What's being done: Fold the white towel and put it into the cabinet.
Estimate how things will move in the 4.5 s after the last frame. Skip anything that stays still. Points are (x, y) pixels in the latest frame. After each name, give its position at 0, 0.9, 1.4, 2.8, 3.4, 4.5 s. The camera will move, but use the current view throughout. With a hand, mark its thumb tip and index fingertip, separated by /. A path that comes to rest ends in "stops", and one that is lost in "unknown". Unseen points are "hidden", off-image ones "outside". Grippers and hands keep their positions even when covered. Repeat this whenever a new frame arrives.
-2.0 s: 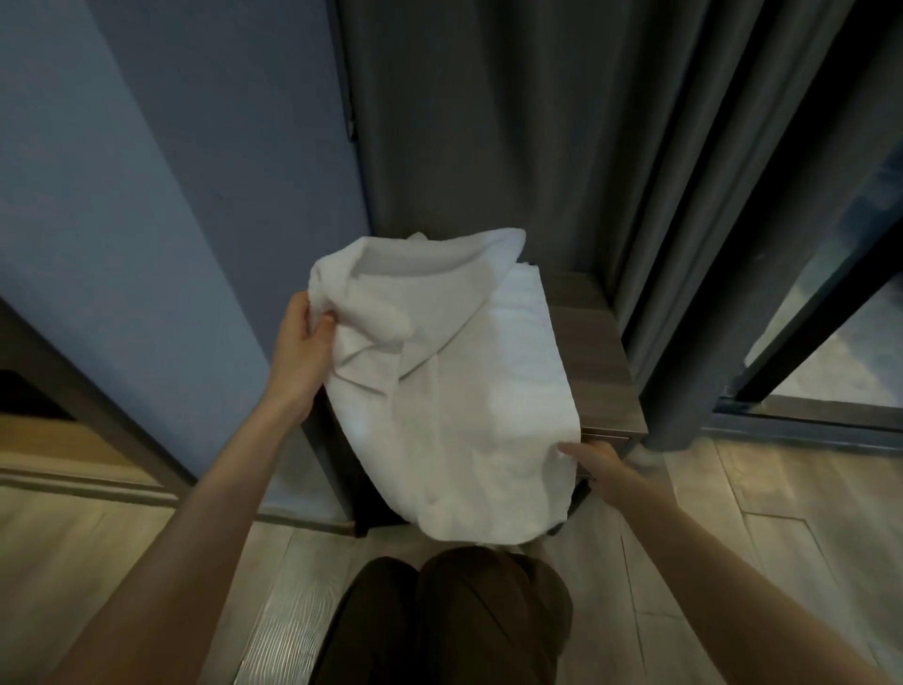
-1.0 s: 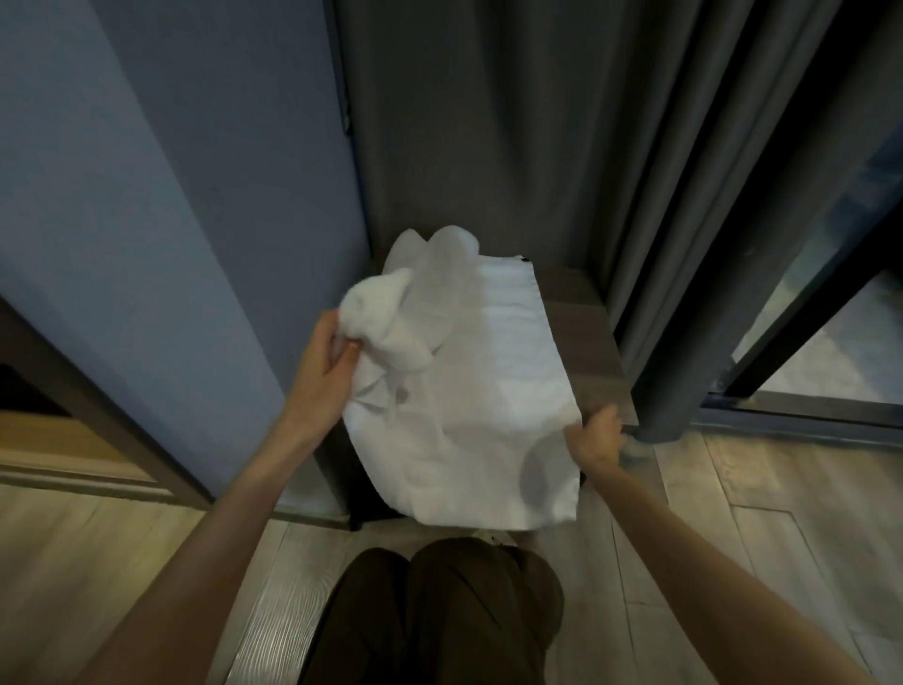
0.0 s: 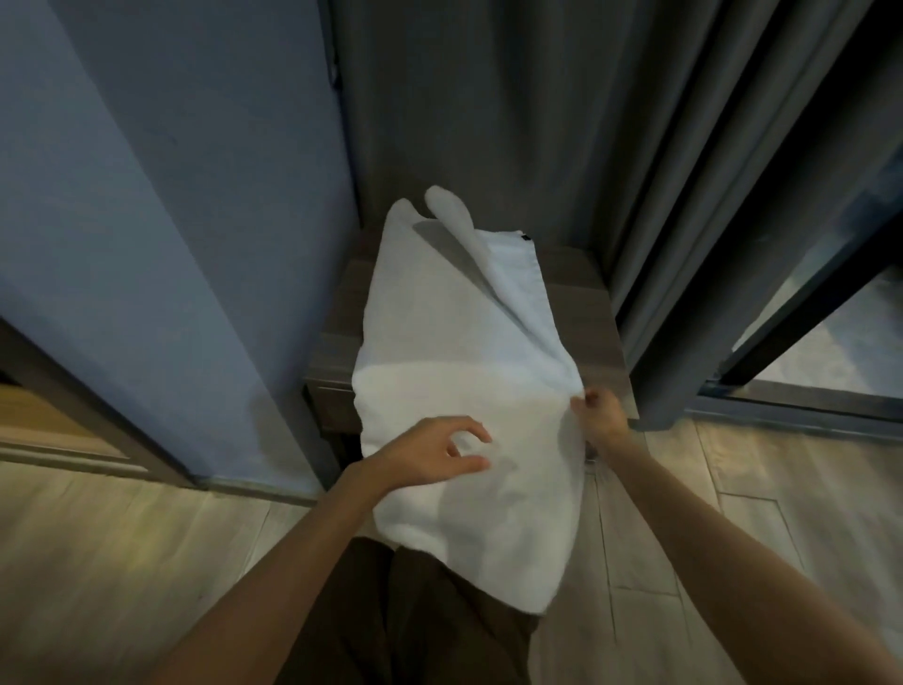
white towel: (466, 395) (463, 349) (466, 341) (458, 331) (465, 332) (462, 347)
left hand: (487, 460)/(493, 441) (444, 317)/(448, 294) (419, 299)/(402, 278) (425, 221)/(417, 221) (439, 272)/(437, 263) (404, 405)/(346, 349)
right hand: (573, 399)/(576, 405) (503, 316)/(506, 290) (543, 269)/(550, 278) (520, 265)/(529, 249) (506, 282)/(514, 261) (532, 419)/(571, 340)

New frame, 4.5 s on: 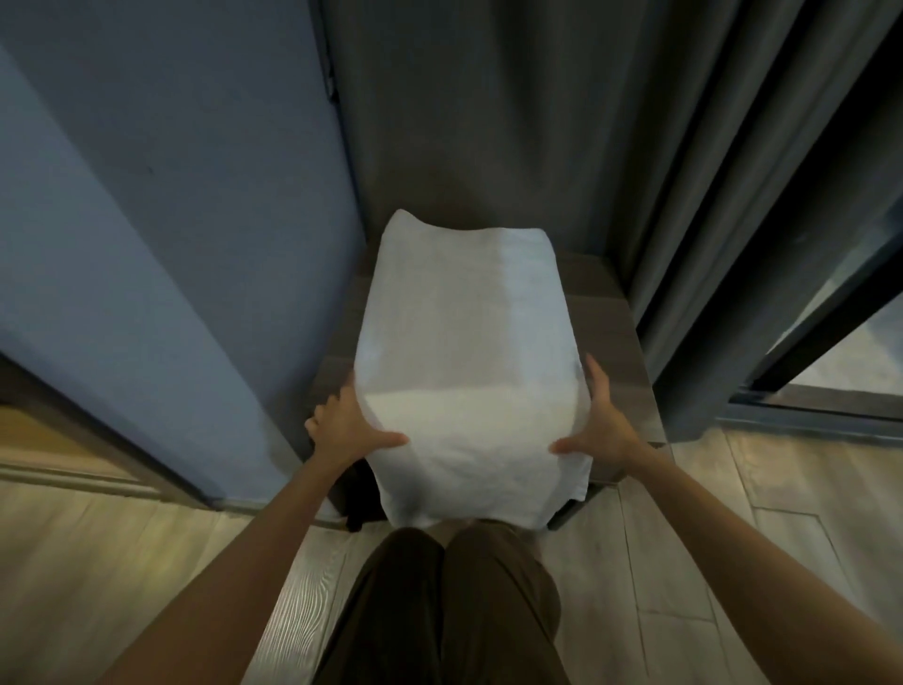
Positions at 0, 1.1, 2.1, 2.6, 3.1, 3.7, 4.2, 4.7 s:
white towel: (470, 370) (465, 487) (443, 380) (511, 371) (485, 449) (491, 300) (489, 326) (481, 367)
left hand: (411, 433)/(349, 374) (336, 479)/(336, 356) (255, 331)/(231, 277) unknown
right hand: (547, 447)/(588, 360) (604, 453)/(613, 323) (647, 335)/(659, 284) unknown

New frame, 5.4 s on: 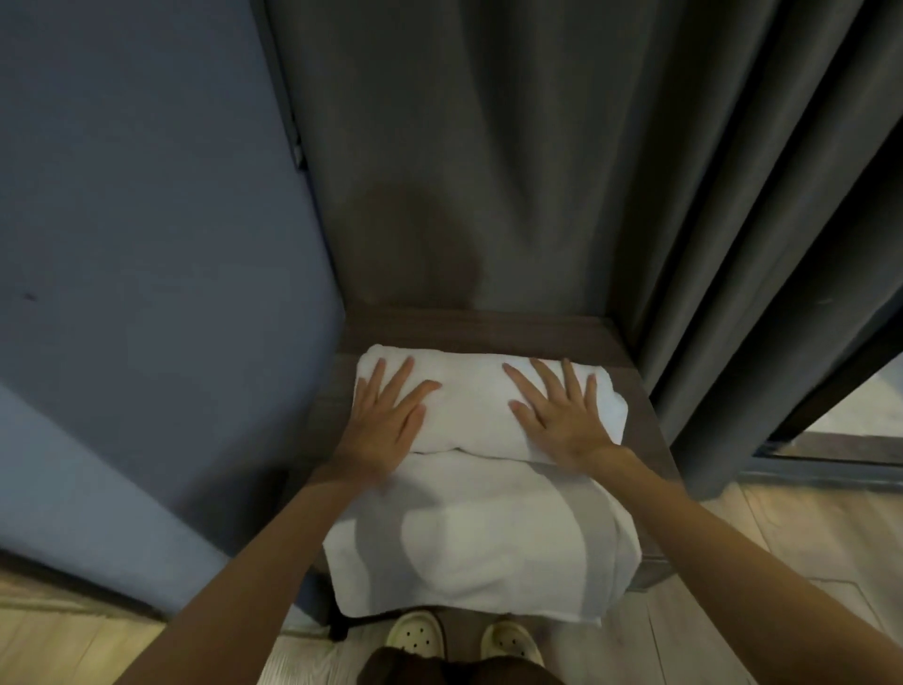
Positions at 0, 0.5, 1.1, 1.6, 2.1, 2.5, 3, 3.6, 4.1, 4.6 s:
white towel: (480, 477) (480, 480) (481, 478) (487, 429) (482, 472) (482, 464) (481, 480) (481, 469) (479, 410) (519, 360)
left hand: (424, 407)/(437, 380) (434, 380)/(435, 328) (428, 421)/(418, 384) (434, 389)/(412, 330) (404, 510)/(389, 457) (451, 405)/(453, 385) (441, 450)/(439, 402) (401, 419)/(352, 383) (398, 368)/(348, 352) (354, 307)/(257, 338)
right hand: (516, 404)/(512, 362) (527, 411)/(519, 349) (531, 424)/(543, 377) (554, 397)/(564, 348) (529, 494)/(546, 462) (514, 421)/(512, 392) (513, 469)/(520, 422) (557, 461)/(627, 444) (548, 387)/(594, 379) (633, 294)/(671, 274)

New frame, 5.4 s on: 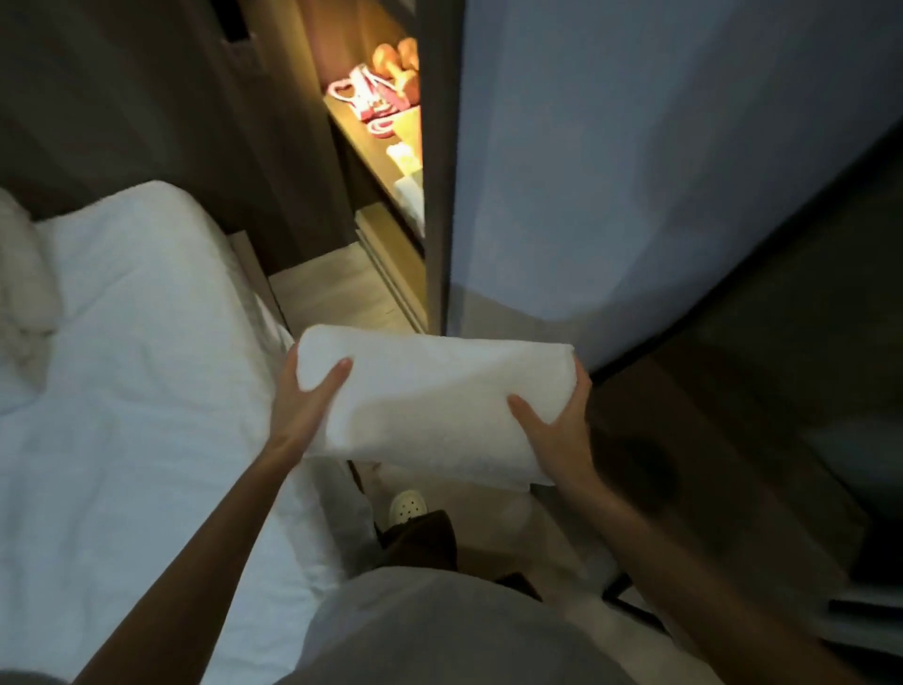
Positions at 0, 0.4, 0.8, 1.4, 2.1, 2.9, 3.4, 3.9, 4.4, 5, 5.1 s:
white towel: (437, 401) (310, 300) (278, 181) (332, 114) (399, 128) (408, 136) (423, 157) (422, 154) (428, 149) (449, 130) (450, 151)
left hand: (350, 360)/(307, 336) (218, 283)/(183, 278) (199, 168)/(178, 186) (282, 74)/(270, 73) (366, 91)/(371, 103) (354, 123)/(379, 137) (375, 133)/(399, 152) (412, 118)/(430, 132) (435, 118)/(446, 136) (451, 105)/(464, 126) (452, 122)/(469, 141)
right hand: (507, 394)/(573, 350) (376, 269)/(420, 221) (328, 143)/(359, 102) (386, 117)/(399, 123) (448, 127)/(485, 105) (472, 106)/(501, 76) (487, 130)/(509, 122) (439, 147)/(468, 176) (435, 122)/(478, 143) (454, 83)/(490, 73) (463, 114)/(491, 111)

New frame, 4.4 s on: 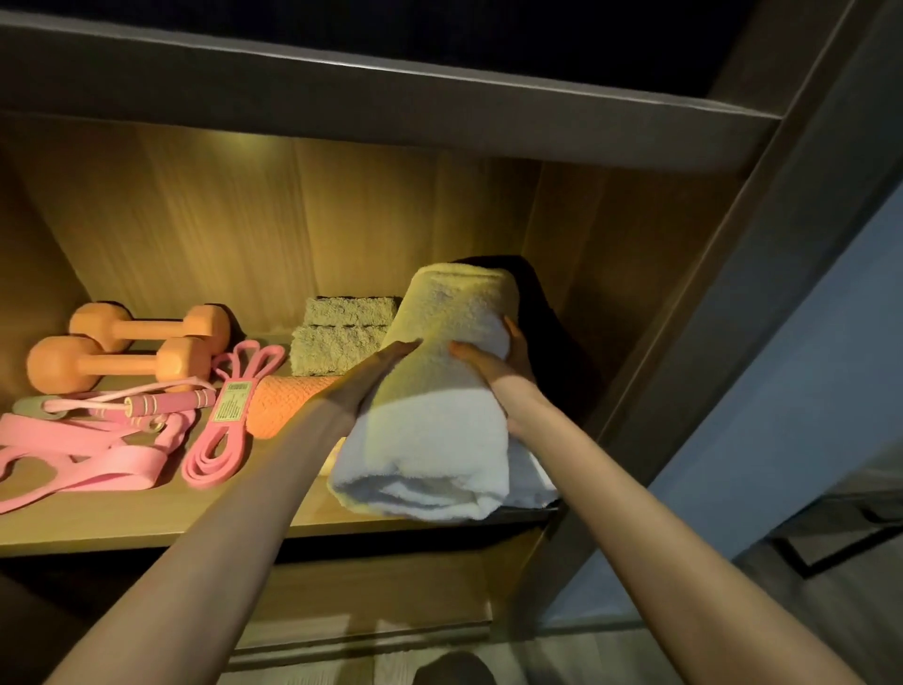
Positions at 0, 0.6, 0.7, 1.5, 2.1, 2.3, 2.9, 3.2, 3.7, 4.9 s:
white towel: (437, 393) (488, 335) (484, 363) (481, 371) (483, 373) (480, 378) (482, 373) (487, 378) (488, 371) (478, 367)
left hand: (425, 342)/(438, 354) (445, 305)/(469, 319) (459, 327)/(467, 337) (453, 344)/(431, 315) (453, 347)/(439, 315) (453, 329)/(432, 317) (445, 386)/(442, 348) (463, 450)/(448, 404) (465, 437)/(459, 405) (464, 399)/(453, 366)
right hand: (449, 343)/(504, 324) (489, 263)/(519, 221) (500, 299)/(515, 272) (494, 325)/(489, 298) (485, 325)/(478, 333) (475, 308)/(474, 291) (502, 387)/(490, 401) (499, 444)/(504, 403) (490, 440)/(490, 400) (488, 372)/(483, 341)

